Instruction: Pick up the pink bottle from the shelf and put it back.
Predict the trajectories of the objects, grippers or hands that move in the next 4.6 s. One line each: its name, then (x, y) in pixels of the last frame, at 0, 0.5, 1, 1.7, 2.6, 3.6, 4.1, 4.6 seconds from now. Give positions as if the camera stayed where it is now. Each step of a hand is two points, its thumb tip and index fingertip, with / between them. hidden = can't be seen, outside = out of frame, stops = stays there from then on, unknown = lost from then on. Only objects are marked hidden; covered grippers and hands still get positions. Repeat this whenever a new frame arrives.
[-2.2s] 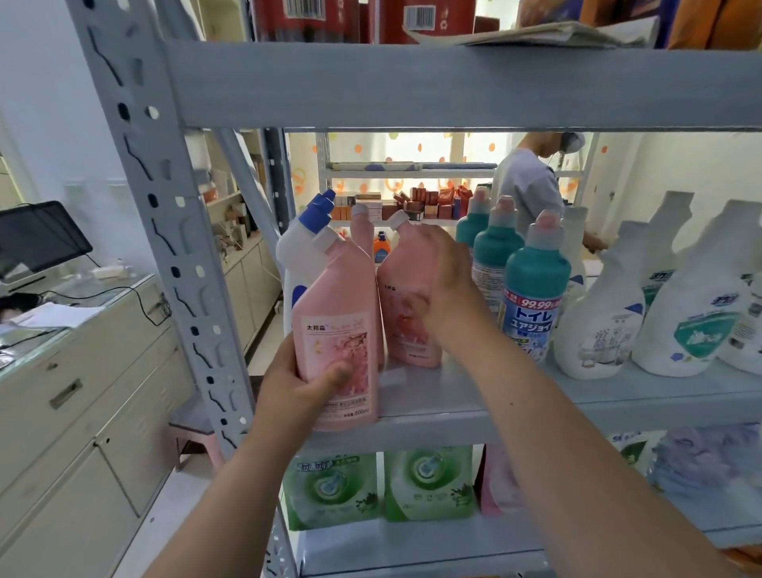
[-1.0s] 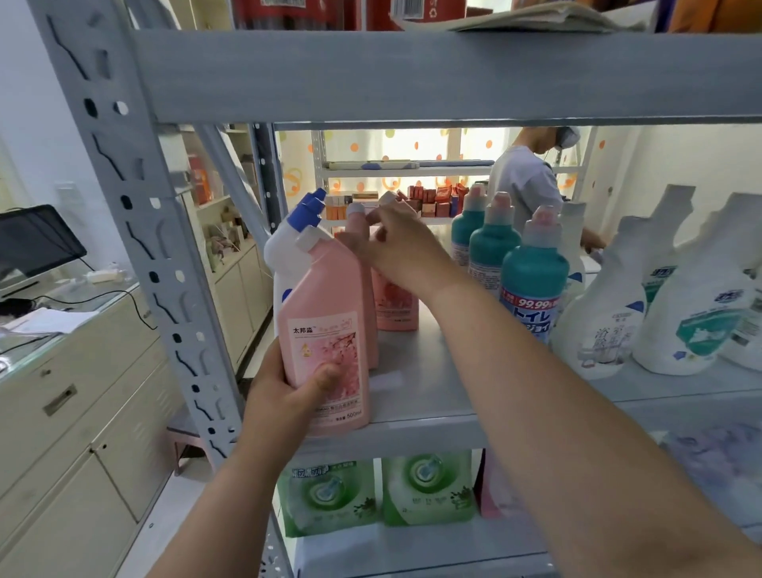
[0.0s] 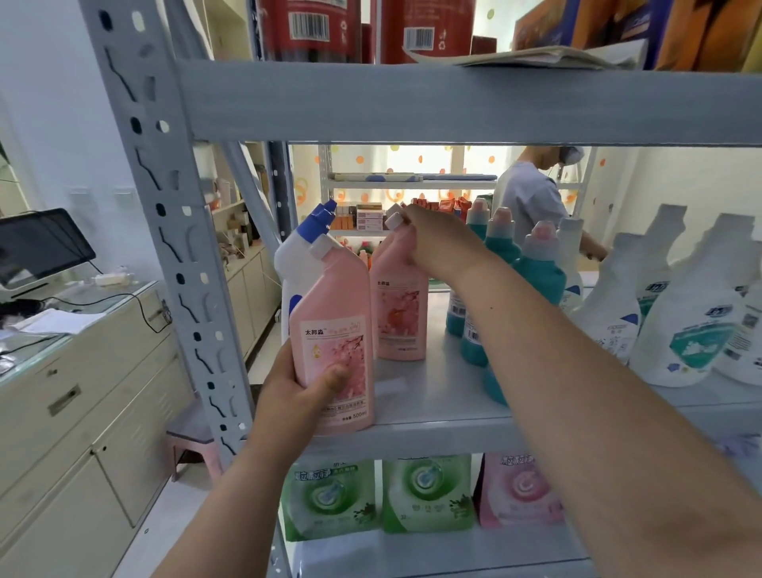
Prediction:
pink angled-neck cleaner bottle: (332, 341) (334, 341) (336, 346) outside outside outside outside outside
left hand: (344, 362)/(324, 338) (346, 364)/(323, 337) (347, 375)/(330, 347) outside outside outside outside outside
right hand: (409, 237)/(397, 222) (423, 235)/(413, 223) (399, 400)/(404, 386) outside/(472, 568) outside outside outside outside

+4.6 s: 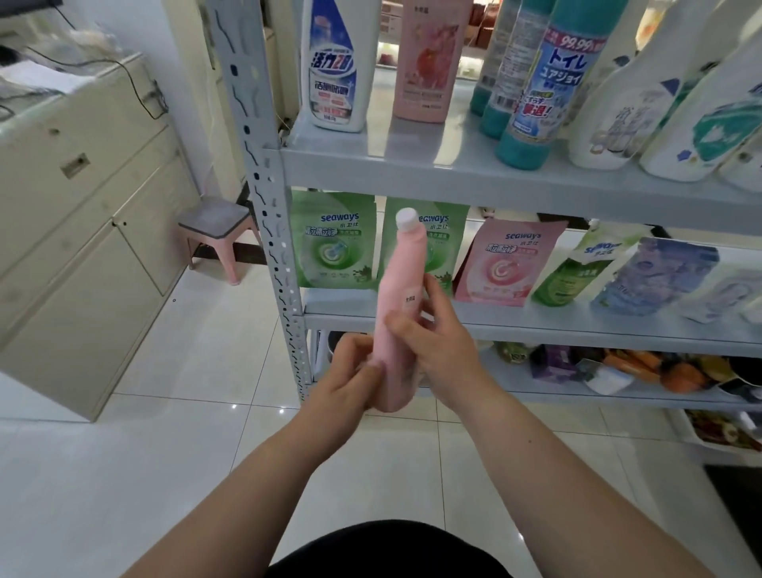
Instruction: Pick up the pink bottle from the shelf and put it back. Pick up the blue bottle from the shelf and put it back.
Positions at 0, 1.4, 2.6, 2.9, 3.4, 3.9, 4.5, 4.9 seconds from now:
pink angled-neck cleaner bottle: (400, 316) (397, 278) (456, 52) (441, 44) (436, 49) stops
teal-blue bottle with pink cap: (554, 77) (554, 77) (554, 77) (554, 77) (554, 77) (554, 77) (546, 59) (602, 110)
left hand: (380, 362)/(386, 349) (413, 330)/(397, 304) (376, 137)/(363, 143) (368, 142)/(359, 150) (370, 135)/(359, 144) (400, 156)/(388, 162) (546, 137)/(512, 83) (584, 181)/(566, 122)
right hand: (384, 312)/(406, 263) (391, 217)/(422, 162) (406, 78)/(486, 11) (394, 71)/(464, 23) (421, 134)/(463, 85) (561, 196)/(556, 181) (575, 219)/(575, 183) (627, 195)/(615, 167)

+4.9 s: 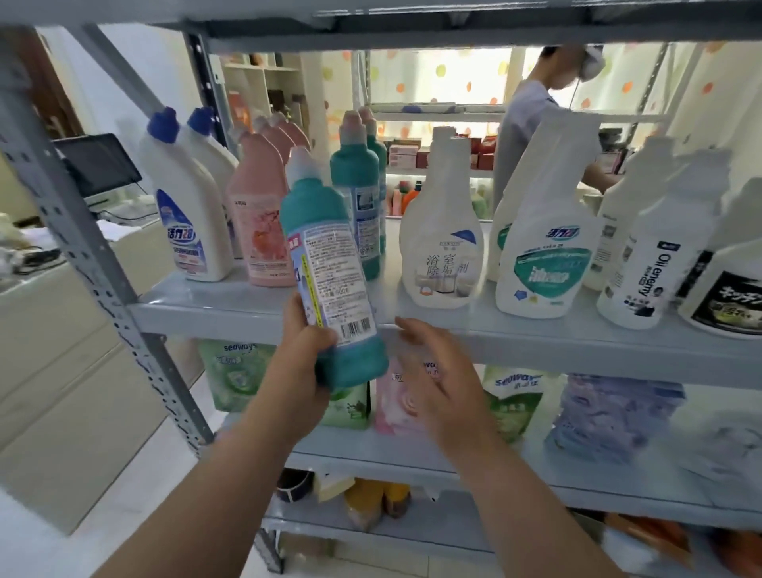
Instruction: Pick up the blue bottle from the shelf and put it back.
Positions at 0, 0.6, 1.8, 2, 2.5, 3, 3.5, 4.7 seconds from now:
teal-blue bottle with pink cap: (330, 277) (272, 408) (243, 515) (286, 516) (313, 473) (269, 489) (209, 509) (310, 324)
left hand: (334, 340)/(329, 281) (282, 459)/(286, 392) (250, 492)/(283, 500) (276, 511)/(285, 492) (313, 557)/(314, 473) (298, 565)/(296, 494) (257, 527)/(255, 456) (285, 377)/(295, 320)
right hand: (400, 351)/(392, 320) (273, 433)/(294, 377) (271, 461)/(280, 439) (335, 454)/(314, 463) (304, 438)/(340, 406) (277, 446)/(293, 411) (188, 551)/(210, 459) (286, 347)/(330, 310)

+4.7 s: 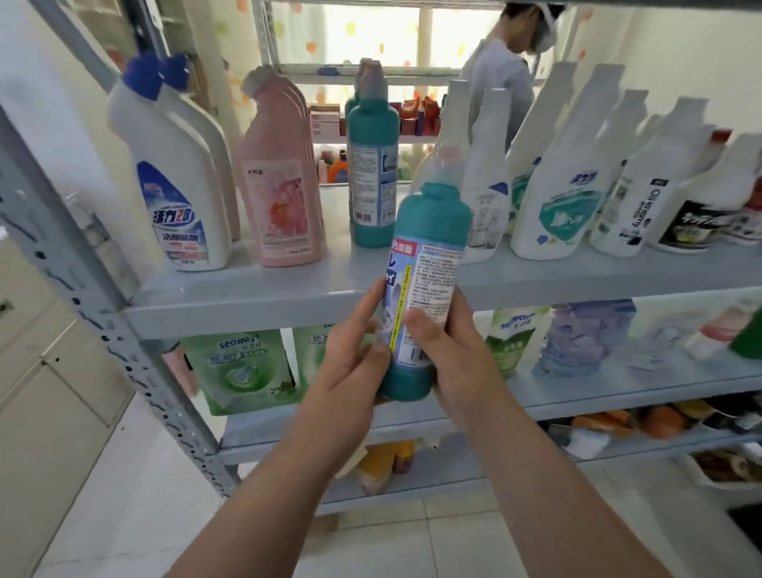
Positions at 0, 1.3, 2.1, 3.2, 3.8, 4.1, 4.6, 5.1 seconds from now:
teal-blue bottle with pink cap: (421, 284) (374, 188) (331, 168) stops
teal-blue bottle with pink cap: (373, 163) (262, 205) (230, 206) (312, 446) (445, 445) (483, 445) (507, 460) (461, 453)
left hand: (385, 344)/(385, 285) (305, 267)/(265, 215) (261, 259)/(229, 211) (258, 478)/(269, 422) (442, 496)/(410, 435) (514, 483)/(495, 453) (501, 490)/(489, 465) (472, 528)/(464, 486)
right hand: (399, 311)/(410, 271) (351, 225)/(382, 173) (343, 254)/(363, 245) (289, 474)/(309, 412) (463, 421)/(411, 420) (487, 411)/(474, 372) (493, 425)/(453, 441) (474, 441)/(422, 415)

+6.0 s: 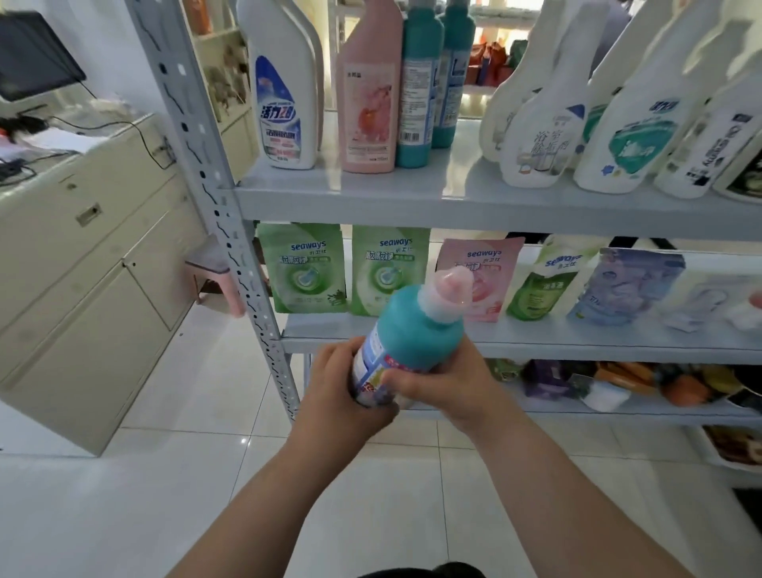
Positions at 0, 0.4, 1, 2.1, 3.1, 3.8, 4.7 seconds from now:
teal-blue bottle with pink cap: (418, 81) (418, 81) (418, 81) (418, 81) (418, 81) (409, 83) (443, 68)
teal-blue bottle with pink cap: (408, 340) (418, 325) (524, 159) (544, 120) (439, 98) (433, 99) (435, 91)
teal-blue bottle with pink cap: (451, 71) (451, 71) (451, 71) (479, 84) (337, 107) (331, 113) (333, 107)
left hand: (394, 407)/(377, 346) (412, 394)/(414, 343) (489, 151)/(501, 148) (507, 46)/outside (365, 113)/(325, 54) (358, 133)/(328, 105) (358, 132)/(330, 103)
right hand: (387, 380)/(392, 326) (410, 312)/(394, 279) (530, 135)/(541, 97) (544, 113)/(566, 59) (415, 92)/(456, 44) outside/(410, 2) (410, 120)/(436, 72)

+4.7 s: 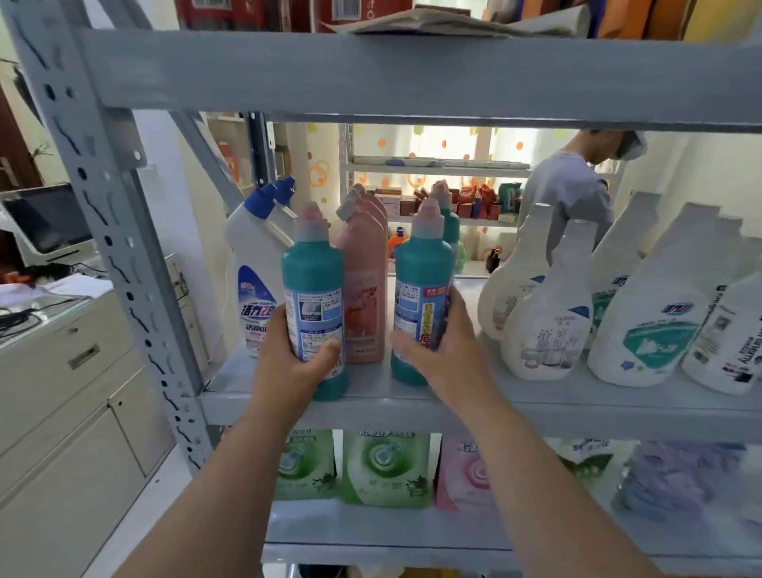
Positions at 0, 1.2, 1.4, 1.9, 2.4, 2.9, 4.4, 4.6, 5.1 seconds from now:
teal-blue bottle with pink cap: (421, 298) (443, 272) stops
teal-blue bottle with pink cap: (316, 307) (383, 483) outside outside outside outside outside outside (465, 422)
left hand: (337, 343)/(311, 307) (372, 537)/(388, 490) outside/(429, 576) outside outside outside outside outside (429, 514)/(428, 433)
right hand: (395, 330)/(421, 281) (415, 534)/(413, 464) outside/(430, 543) outside/(580, 535) outside/(648, 566) outside outside outside (424, 483)/(441, 419)

